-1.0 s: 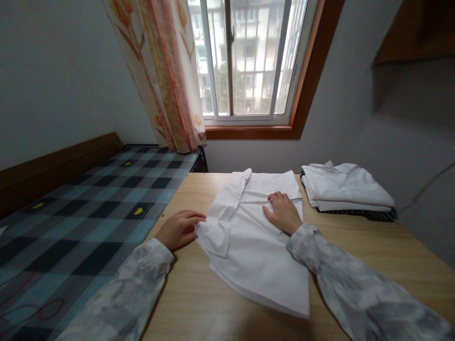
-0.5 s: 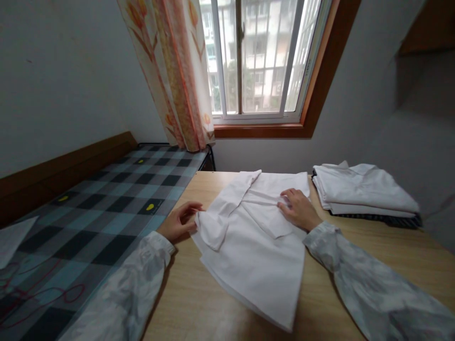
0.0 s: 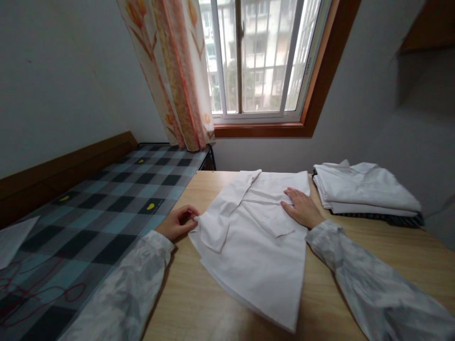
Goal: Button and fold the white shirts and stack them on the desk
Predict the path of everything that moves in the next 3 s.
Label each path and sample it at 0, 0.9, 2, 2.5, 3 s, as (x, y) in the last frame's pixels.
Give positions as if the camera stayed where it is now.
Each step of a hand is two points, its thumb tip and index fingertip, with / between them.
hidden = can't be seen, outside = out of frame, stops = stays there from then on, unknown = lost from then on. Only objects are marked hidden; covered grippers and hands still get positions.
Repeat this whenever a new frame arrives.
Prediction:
white long-sleeved shirt: (255, 232) (253, 229) (243, 222) stops
left hand: (199, 224)/(199, 218) (190, 234)/(196, 210) (183, 207)/(174, 210) (181, 204)/(184, 207) unknown

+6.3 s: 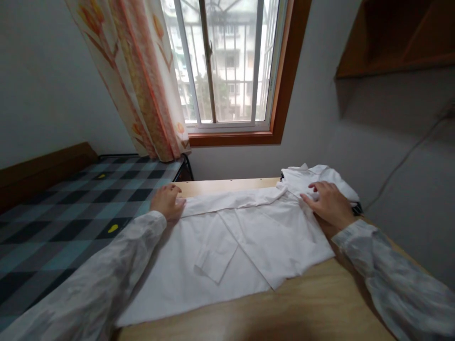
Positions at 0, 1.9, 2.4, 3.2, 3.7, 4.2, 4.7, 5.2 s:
white long-sleeved shirt: (231, 242) (234, 243) (235, 240) (233, 241) (234, 216) stops
left hand: (187, 199)/(184, 193) (174, 205)/(168, 207) (163, 205)/(159, 201) (134, 296)/(152, 284) unknown
right hand: (301, 195)/(304, 190) (298, 189)/(302, 193) (302, 200)/(300, 190) (324, 259)/(312, 255) (301, 206)/(300, 211) (289, 206)/(297, 206) (267, 211)/(265, 203) (253, 205)/(256, 211)

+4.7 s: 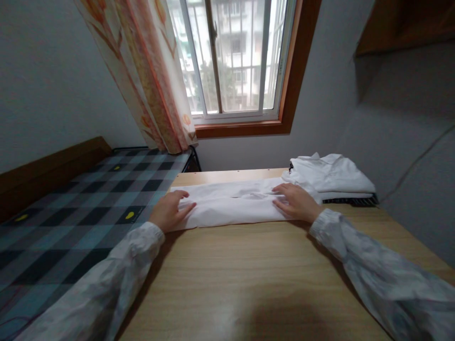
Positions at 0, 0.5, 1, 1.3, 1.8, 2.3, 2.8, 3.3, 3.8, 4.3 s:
white long-sleeved shirt: (239, 203) (240, 203) (239, 203) (236, 204) (236, 205) (236, 205) (228, 206) (231, 205) (228, 211) (226, 210)
left hand: (195, 205)/(190, 198) (215, 206)/(204, 209) (203, 202)/(204, 197) (224, 219)/(229, 205) (192, 212)/(188, 200) (180, 202)/(175, 207) (169, 208)/(155, 210) (185, 209)/(184, 198) (214, 219)/(215, 202) (256, 219)/(254, 200)
right hand: (274, 201)/(272, 194) (260, 195)/(263, 202) (249, 201)/(245, 192) (235, 214)/(230, 199) (243, 220)/(237, 201) (250, 221)/(242, 202) (261, 214)/(255, 198) (290, 194)/(295, 184) (302, 206)/(305, 205) (301, 204)/(308, 211)

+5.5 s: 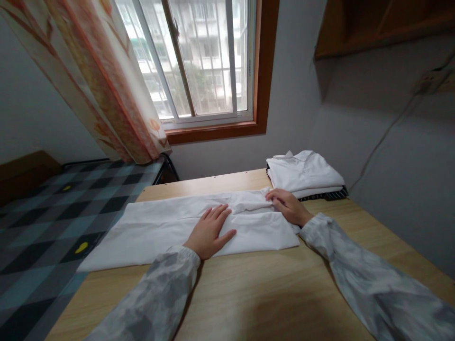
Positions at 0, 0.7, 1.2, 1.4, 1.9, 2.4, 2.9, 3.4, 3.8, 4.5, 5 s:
white long-sleeved shirt: (200, 225) (202, 226) (201, 226) (201, 227) (200, 227) (202, 226) (203, 230) (207, 233) (217, 233) (221, 233) (217, 233)
left hand: (234, 232)/(233, 212) (235, 232)/(234, 213) (235, 232)/(235, 213) (235, 232)/(234, 213) (235, 233)/(234, 212) (232, 233)/(230, 210) (235, 238)/(232, 214) (193, 230)/(189, 213) (137, 229)/(129, 223) (134, 231)/(121, 242) (129, 232)/(121, 238)
right hand: (272, 200)/(268, 202) (273, 185)/(273, 189) (259, 199)/(253, 191) (260, 209)/(252, 197) (280, 229)/(267, 213) (290, 218)/(285, 210) (285, 214)/(283, 204) (291, 218)/(289, 210) (293, 222)/(290, 215) (301, 211)/(297, 204) (212, 248)/(208, 220)

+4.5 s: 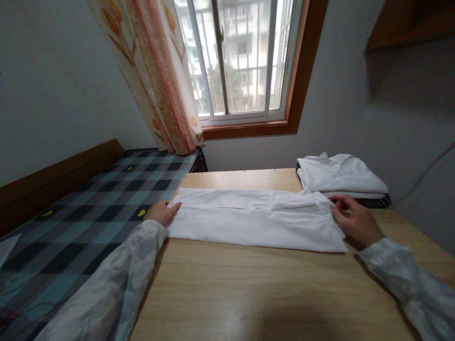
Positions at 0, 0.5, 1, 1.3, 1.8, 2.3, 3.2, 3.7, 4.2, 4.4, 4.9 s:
white long-sleeved shirt: (250, 217) (246, 217) (258, 217) (268, 216) (269, 216) (273, 218) (276, 219) (268, 218) (251, 208) stops
right hand: (331, 209)/(328, 203) (244, 226)/(241, 204) (231, 231)/(226, 212) (247, 198)/(243, 196) (229, 200)/(233, 192) (245, 206)/(246, 190) (254, 205)/(255, 201) (231, 232)/(228, 210) (229, 217)/(227, 204) (230, 212)/(228, 209) (231, 214)/(227, 215)

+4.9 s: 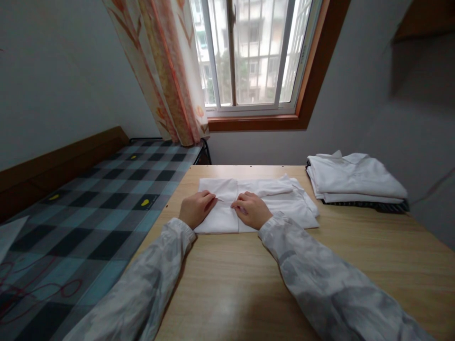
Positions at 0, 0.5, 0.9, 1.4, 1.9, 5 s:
left hand: (218, 200)/(216, 202) (220, 199)/(214, 203) (229, 206)/(229, 205) (215, 205)/(221, 196) (206, 195)/(197, 194) (210, 191)/(205, 200)
right hand: (236, 208)/(232, 209) (236, 208)/(233, 203) (238, 205)/(236, 200) (237, 218)/(227, 210) (248, 215)/(240, 197) (237, 187)/(237, 190)

